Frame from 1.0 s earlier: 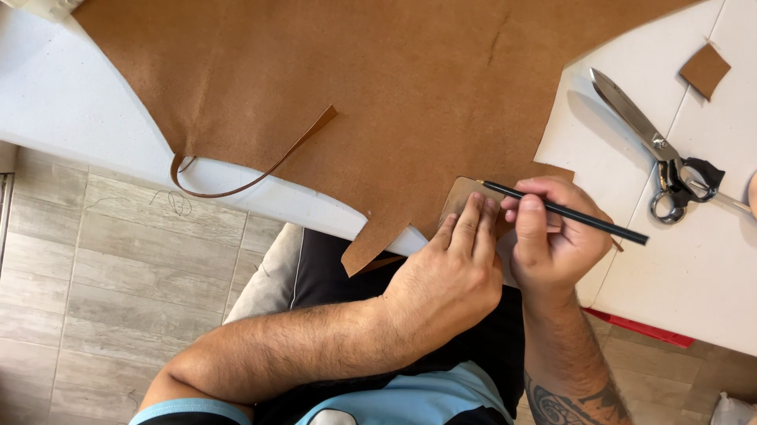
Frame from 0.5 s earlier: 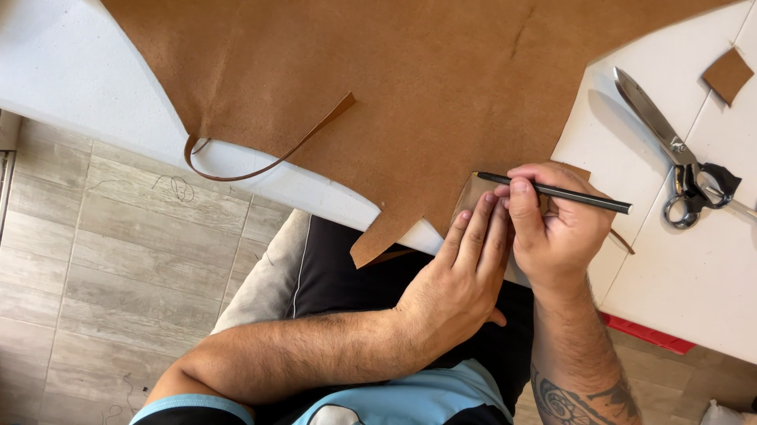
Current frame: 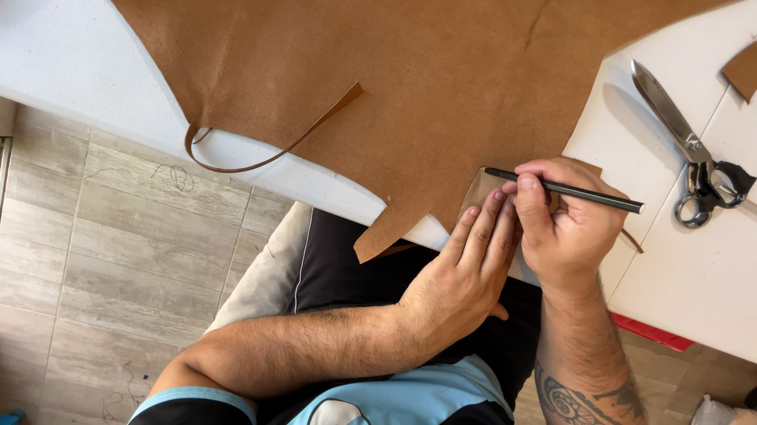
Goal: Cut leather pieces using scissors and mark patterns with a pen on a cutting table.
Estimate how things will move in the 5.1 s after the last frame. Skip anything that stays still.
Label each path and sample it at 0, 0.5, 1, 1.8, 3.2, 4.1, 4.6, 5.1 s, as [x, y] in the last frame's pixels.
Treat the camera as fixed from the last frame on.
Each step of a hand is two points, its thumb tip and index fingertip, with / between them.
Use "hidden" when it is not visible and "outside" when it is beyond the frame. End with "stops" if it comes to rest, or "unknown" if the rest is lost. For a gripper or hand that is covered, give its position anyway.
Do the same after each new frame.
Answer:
black pen: [563, 189] [543, 216] [569, 199] [542, 211] [557, 271] [536, 262] [534, 276] [536, 279]
left hand: [506, 310]/[520, 211] [500, 304]/[518, 223] [504, 300]/[521, 212] [499, 296]/[519, 223] [489, 218]/[479, 224] [498, 216]/[478, 227] [487, 213]/[472, 227] [479, 206]/[468, 224]
right hand: [530, 169]/[519, 174] [507, 193]/[497, 198] [535, 178]/[525, 180] [503, 192]/[491, 197] [524, 246]/[513, 251] [505, 239]/[498, 237] [502, 251]/[496, 253] [504, 254]/[499, 258]

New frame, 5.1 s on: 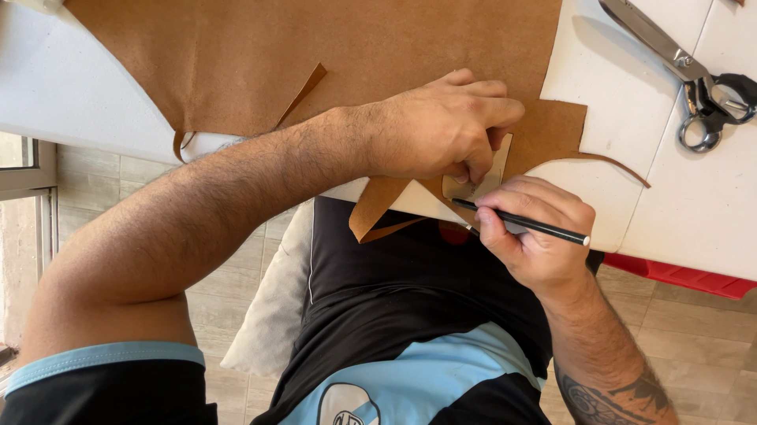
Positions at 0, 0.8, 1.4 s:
black pen: [520, 221] [569, 208] [582, 210]
left hand: [461, 163]/[451, 182] [447, 162]/[457, 171] [485, 192]/[479, 185]
right hand: [483, 201]/[482, 208] [525, 195]/[524, 206] [537, 197]/[538, 208]

